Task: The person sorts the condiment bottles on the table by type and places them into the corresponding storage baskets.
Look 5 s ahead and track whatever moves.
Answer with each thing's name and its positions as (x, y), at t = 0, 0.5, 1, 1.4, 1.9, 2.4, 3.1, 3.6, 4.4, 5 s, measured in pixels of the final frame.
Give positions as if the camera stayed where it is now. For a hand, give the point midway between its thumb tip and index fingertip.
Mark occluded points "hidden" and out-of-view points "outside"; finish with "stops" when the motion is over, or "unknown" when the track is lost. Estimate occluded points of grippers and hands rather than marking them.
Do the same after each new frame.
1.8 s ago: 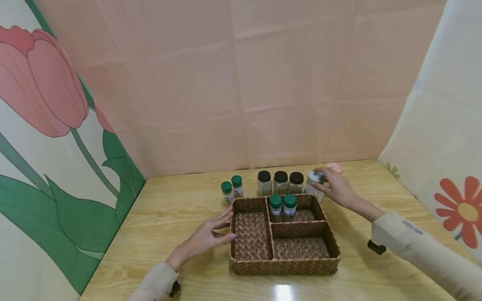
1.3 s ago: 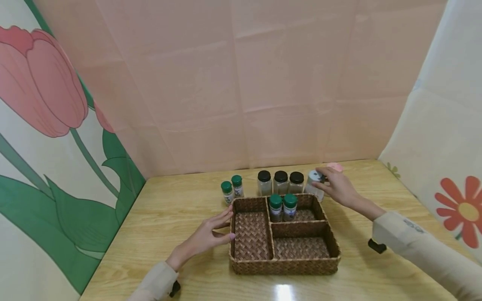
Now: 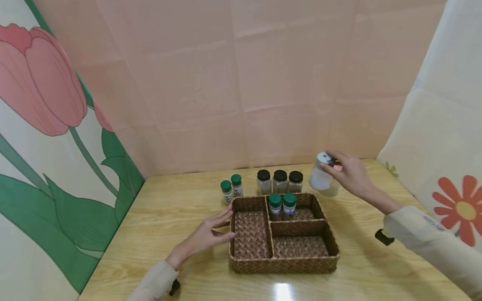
frosted bottle with pale blue lid: (322, 171) (319, 171) (316, 172) (313, 177) (308, 184) (304, 194) (298, 205) (293, 215) (288, 229) (288, 233)
right hand: (335, 159) (334, 158) (331, 158) (327, 163) (322, 170) (316, 181) (311, 192) (306, 204) (300, 218) (298, 224)

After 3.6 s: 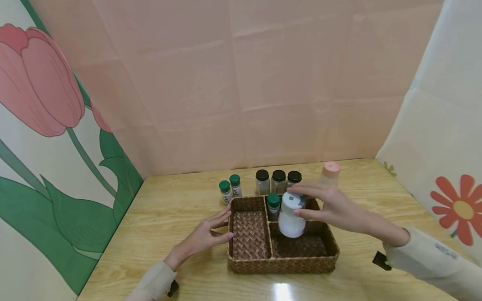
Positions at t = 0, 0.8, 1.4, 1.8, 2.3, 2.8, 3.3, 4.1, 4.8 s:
frosted bottle with pale blue lid: (291, 215) (287, 229) (287, 233) (285, 237) stops
right hand: (305, 204) (298, 218) (297, 224) (294, 228) (293, 232) (294, 233) (294, 233) (297, 224) (306, 206)

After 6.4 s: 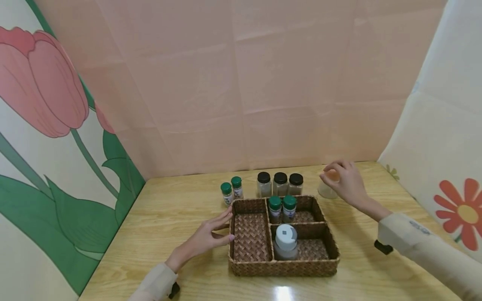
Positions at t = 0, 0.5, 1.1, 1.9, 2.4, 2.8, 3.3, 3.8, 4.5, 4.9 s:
right hand: (335, 175) (340, 167) (342, 171) (344, 168) (345, 166) (345, 166) (344, 166) (346, 165) (341, 169) (338, 171)

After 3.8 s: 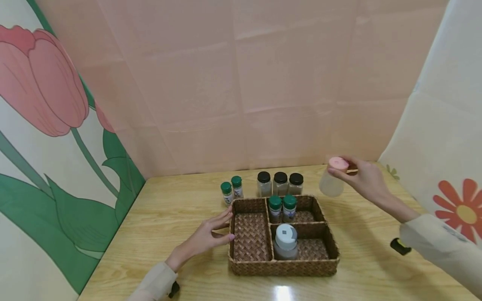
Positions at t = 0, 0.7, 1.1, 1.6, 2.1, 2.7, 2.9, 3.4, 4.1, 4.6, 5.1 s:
frosted bottle with pink lid: (334, 176) (330, 181) (328, 184) (321, 194) (318, 203) (317, 217) (317, 221) (314, 230) (312, 236) stops
right hand: (346, 165) (342, 169) (338, 171) (333, 181) (331, 191) (328, 204) (327, 208) (325, 220) (322, 227) (320, 232) (320, 234)

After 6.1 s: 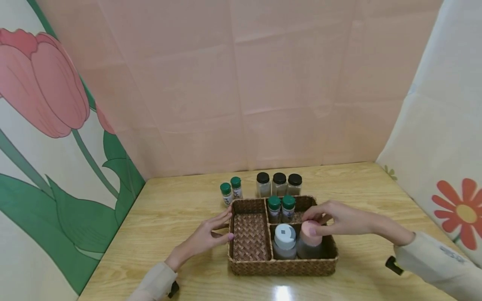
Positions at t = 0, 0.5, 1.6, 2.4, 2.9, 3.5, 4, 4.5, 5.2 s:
right hand: (318, 226) (319, 215) (323, 203) (334, 219) stops

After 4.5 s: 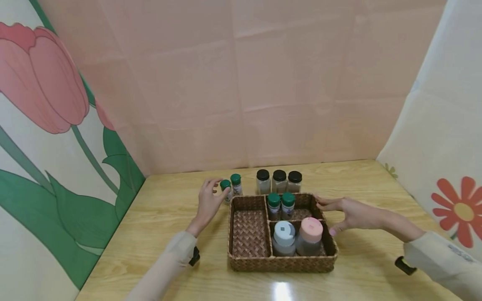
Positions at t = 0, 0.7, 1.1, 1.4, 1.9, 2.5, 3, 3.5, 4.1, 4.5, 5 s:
small green-capped spice jar: (227, 191) (227, 191) (228, 190) (228, 188) (225, 185) (227, 180) (238, 180) (254, 189) (260, 193) (266, 197) (273, 202)
left hand: (239, 184) (241, 183) (242, 183) (241, 181) (238, 177) (241, 171) (251, 172) (267, 179) (274, 182) (281, 186) (289, 191)

